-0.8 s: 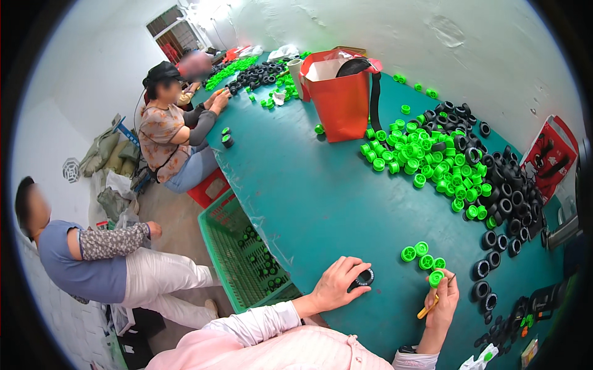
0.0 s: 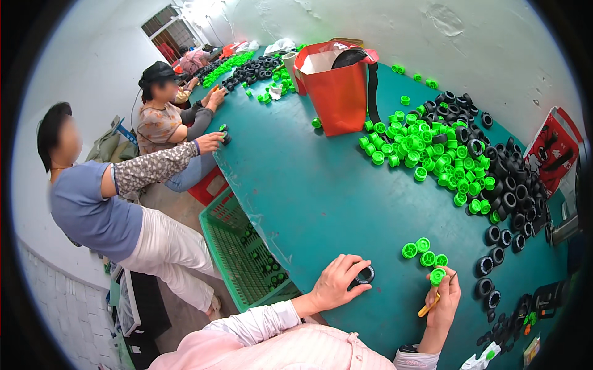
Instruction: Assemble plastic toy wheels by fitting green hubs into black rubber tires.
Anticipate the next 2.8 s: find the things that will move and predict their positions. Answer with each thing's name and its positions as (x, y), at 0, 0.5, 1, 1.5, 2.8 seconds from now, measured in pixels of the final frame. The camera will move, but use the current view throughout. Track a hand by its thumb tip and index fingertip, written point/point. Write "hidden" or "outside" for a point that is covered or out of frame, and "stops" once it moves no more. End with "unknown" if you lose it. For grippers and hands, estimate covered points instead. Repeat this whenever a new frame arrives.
black rubber tire: (364, 275) (364, 275) (364, 275) (364, 274) (382, 269)
green plastic hub: (437, 276) (437, 277) (436, 276) (436, 276) (390, 274)
left hand: (368, 286)/(368, 262) (368, 286)/(368, 261) (367, 286)/(368, 261) (367, 286)/(368, 261) (377, 255)/(395, 262)
right hand: (449, 274)/(440, 269) (448, 274)/(440, 269) (448, 274)/(440, 269) (446, 274)/(438, 270) (384, 283)/(398, 265)

